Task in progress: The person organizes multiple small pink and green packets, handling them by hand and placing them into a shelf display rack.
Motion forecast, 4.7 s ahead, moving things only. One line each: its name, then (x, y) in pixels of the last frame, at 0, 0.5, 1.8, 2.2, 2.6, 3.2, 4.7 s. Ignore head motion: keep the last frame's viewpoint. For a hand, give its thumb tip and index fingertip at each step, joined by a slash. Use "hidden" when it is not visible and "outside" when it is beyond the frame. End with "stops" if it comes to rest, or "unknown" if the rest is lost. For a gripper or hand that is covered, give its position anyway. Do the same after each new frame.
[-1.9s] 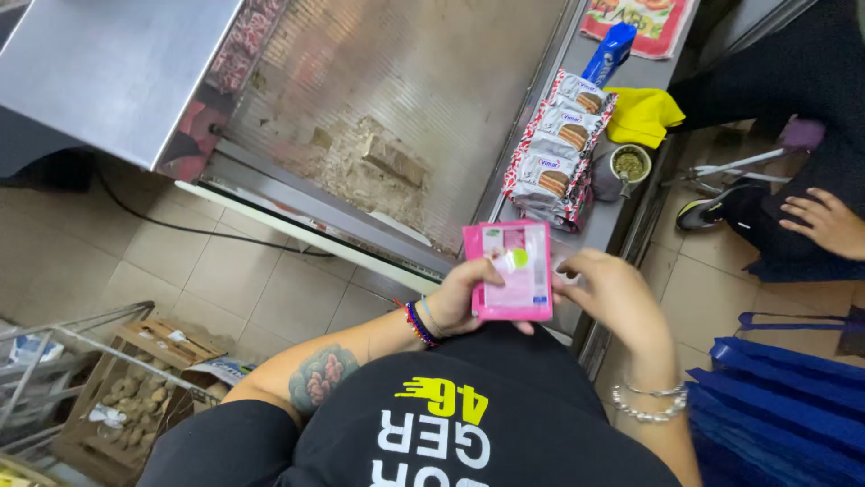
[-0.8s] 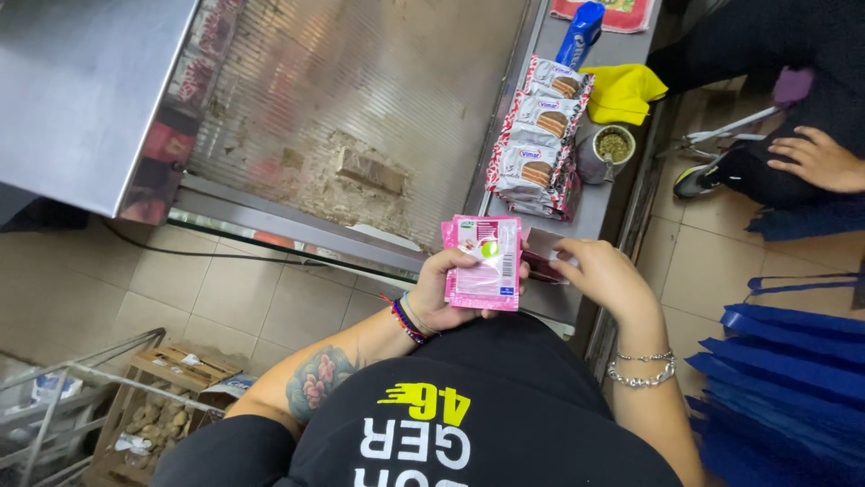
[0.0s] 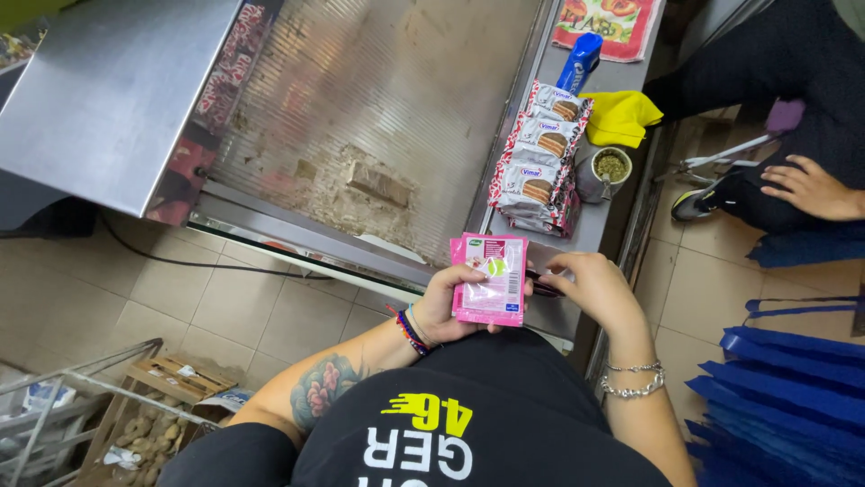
stack of pink seasoning packets: (489, 279) (482, 280) (495, 307) (501, 312) (487, 273) (485, 272) (483, 261)
metal mate cup with straw: (604, 172) (604, 172) (604, 172) (604, 172) (604, 172) (604, 172) (630, 170)
pink seasoning packet: hidden (600, 264) (502, 312) (510, 314) (492, 271) (635, 258) (577, 218)
left hand: (485, 272)/(521, 264) (485, 286)/(523, 247) (498, 262)/(543, 314) (500, 291)/(539, 308) (495, 273)/(521, 265) (509, 275)/(511, 271) (503, 261)/(512, 261)
right hand: (547, 279)/(546, 273) (637, 263)/(636, 225) (530, 300)/(514, 263) (532, 302)/(524, 280) (599, 262)/(599, 254) (634, 272)/(643, 275) (600, 197)/(641, 159)

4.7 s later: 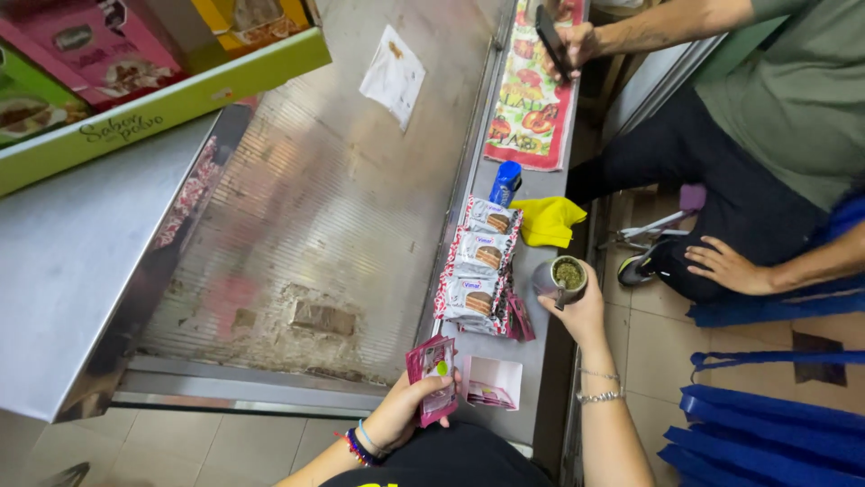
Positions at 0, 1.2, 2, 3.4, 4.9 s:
stack of pink seasoning packets: (432, 380) (448, 458) (440, 461) hidden (406, 433)
metal mate cup with straw: (561, 279) outside outside (539, 143) (539, 143)
left hand: (451, 380)/(461, 376) (447, 473)/(489, 443) (417, 467)/(480, 465) unknown
right hand: (540, 297)/(572, 262) outside outside/(669, 486) (535, 175)/(571, 143) (511, 386)/(499, 379)

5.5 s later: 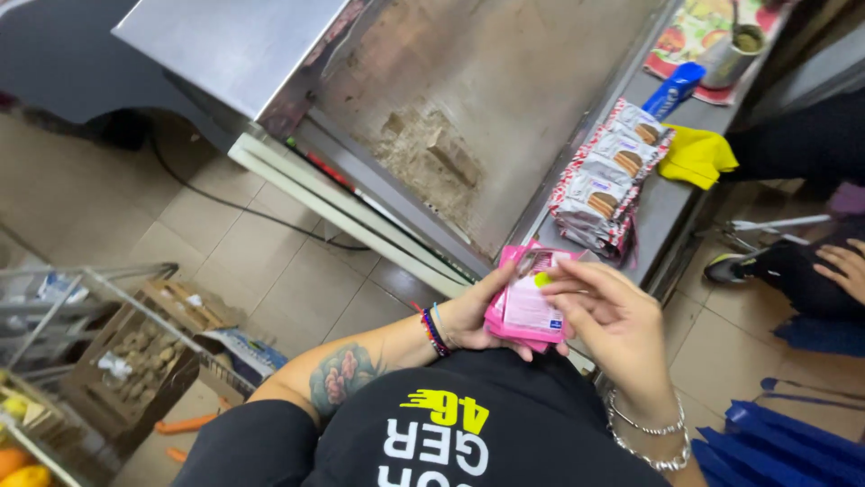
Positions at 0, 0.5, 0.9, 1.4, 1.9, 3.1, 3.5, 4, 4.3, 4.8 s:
pink seasoning packet: (539, 294) (534, 300) (545, 300) (594, 327) (670, 212) (650, 204) stops
pink seasoning packet: hidden hidden hidden hidden hidden hidden (579, 291) (690, 358) (692, 369) (682, 368)
left hand: (513, 267)/(572, 301) (512, 266)/(575, 313) (520, 272)/(574, 312) (553, 324)/(568, 312) (545, 304)/(555, 303) (540, 298)/(550, 300) (537, 297)/(551, 298) (530, 302)/(549, 302) stops
right hand: (559, 300)/(558, 264) (560, 303)/(570, 271) (566, 296)/(579, 271) (610, 314)/(610, 315) (678, 194)/(669, 186) (583, 305)/(588, 286) (594, 290)/(595, 292) (737, 339)/(736, 351) (741, 370)/(734, 357) (730, 355)/(721, 353)

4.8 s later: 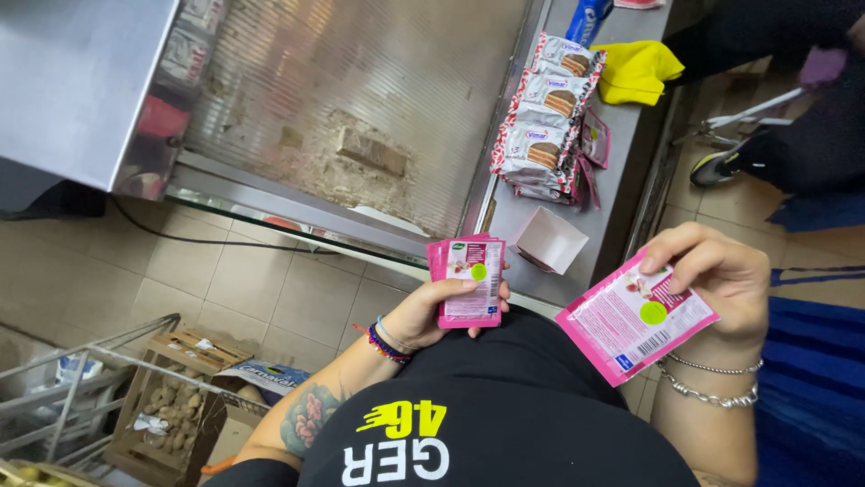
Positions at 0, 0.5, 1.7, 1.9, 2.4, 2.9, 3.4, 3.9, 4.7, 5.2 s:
stack of pink seasoning packets: (469, 281) (512, 292) (454, 267) (474, 277) (472, 283) (484, 284) (496, 307) (487, 260) (543, 300) (527, 280)
pink seasoning packet: (637, 317) (559, 314) (579, 237) (636, 307) (677, 360) (610, 355) (506, 331) hidden hidden hidden
left hand: (476, 283)/(504, 275) (524, 262)/(573, 302) (441, 258)/(493, 252) (463, 268)/(512, 264) (459, 272)/(509, 274) (465, 273)/(519, 278) (504, 321)/(540, 313) (505, 307)/(516, 235) (535, 353)/(524, 265) (524, 325)/(523, 262)
right hand: (679, 293)/(673, 291) (588, 277)/(589, 294) (639, 238)/(620, 238) (666, 283)/(675, 271) (713, 359)/(696, 304) (652, 319)/(628, 301) (533, 303)/(525, 301) (513, 275)/(529, 236) (554, 321)/(563, 262) (560, 303)/(564, 250)

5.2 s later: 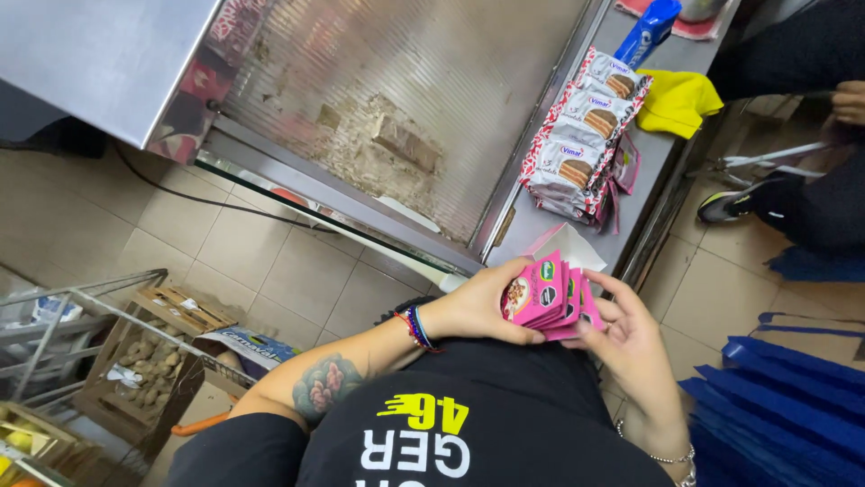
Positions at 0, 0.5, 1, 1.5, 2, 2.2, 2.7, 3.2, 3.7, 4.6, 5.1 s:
stack of pink seasoning packets: (546, 296) (527, 269) (544, 285) (565, 277) (575, 257) (577, 257) (565, 261) (555, 251) (559, 261) (555, 268) (556, 257)
pink seasoning packet: (578, 308) (607, 255) (594, 245) (576, 237) hidden hidden hidden hidden hidden hidden hidden
pink seasoning packet: hidden hidden hidden hidden hidden hidden (619, 255) (595, 254) (625, 204) (625, 204) hidden
pink seasoning packet: hidden hidden hidden hidden hidden hidden hidden hidden hidden (616, 264) (626, 208)
left hand: (539, 342)/(544, 277) (531, 307)/(530, 262) (531, 320)/(546, 267) (549, 321)/(549, 260) (572, 301)/(546, 253) (578, 301)/(553, 252) (565, 301)/(560, 253) (563, 283)/(561, 243) (560, 300)/(552, 253) (561, 314)/(561, 257) (567, 292)/(567, 251)
right hand: (576, 324)/(586, 271) (631, 263)/(625, 253) (611, 244)/(612, 238) (588, 247)/(595, 242) (604, 234)/(602, 237) (607, 250)/(600, 239) (646, 239)/(642, 225) (613, 235)/(607, 222) (643, 228)/(641, 225) (648, 245)/(637, 245) (594, 258)/(590, 250)

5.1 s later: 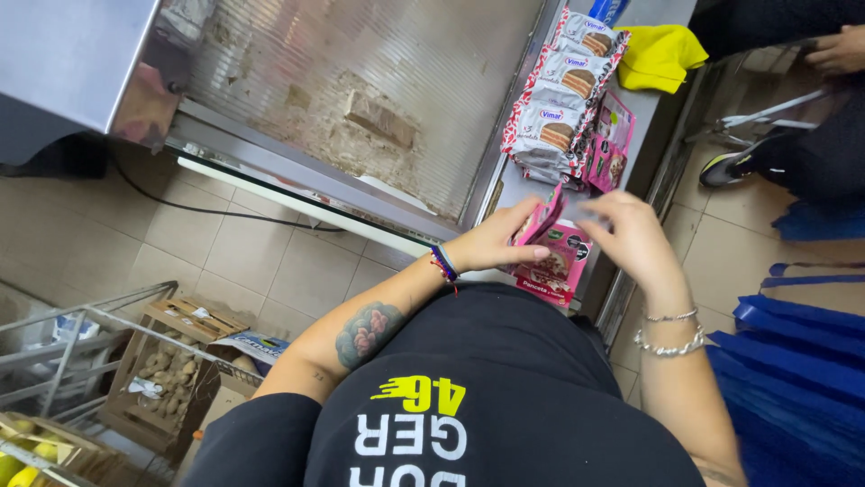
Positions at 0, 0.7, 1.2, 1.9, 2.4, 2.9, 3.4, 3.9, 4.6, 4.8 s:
pink seasoning packet: hidden (592, 241) (581, 221) (607, 163) (607, 163) hidden hidden hidden hidden hidden
pink seasoning packet: hidden hidden hidden (571, 256) (582, 219) (606, 162) (606, 162) hidden hidden hidden
pink seasoning packet: hidden hidden hidden hidden hidden hidden (570, 249) (589, 202) (608, 163) (608, 163)
left hand: (552, 252)/(552, 213) (549, 269)/(553, 218) (544, 257)/(550, 219) (557, 267)/(560, 220) (556, 258)/(555, 212) (558, 262)/(555, 216) (555, 279)/(557, 219) (550, 265)/(557, 212) (555, 264)/(560, 215) (556, 283)/(561, 221)
right hand: (580, 219)/(576, 211) (613, 219)/(601, 222) (593, 190)/(584, 188) (585, 228)/(579, 233) (608, 193)/(600, 187) (592, 197)/(594, 198) (580, 235)/(569, 234) (618, 171)/(612, 167) (564, 221)/(566, 207) (588, 208)/(585, 227)

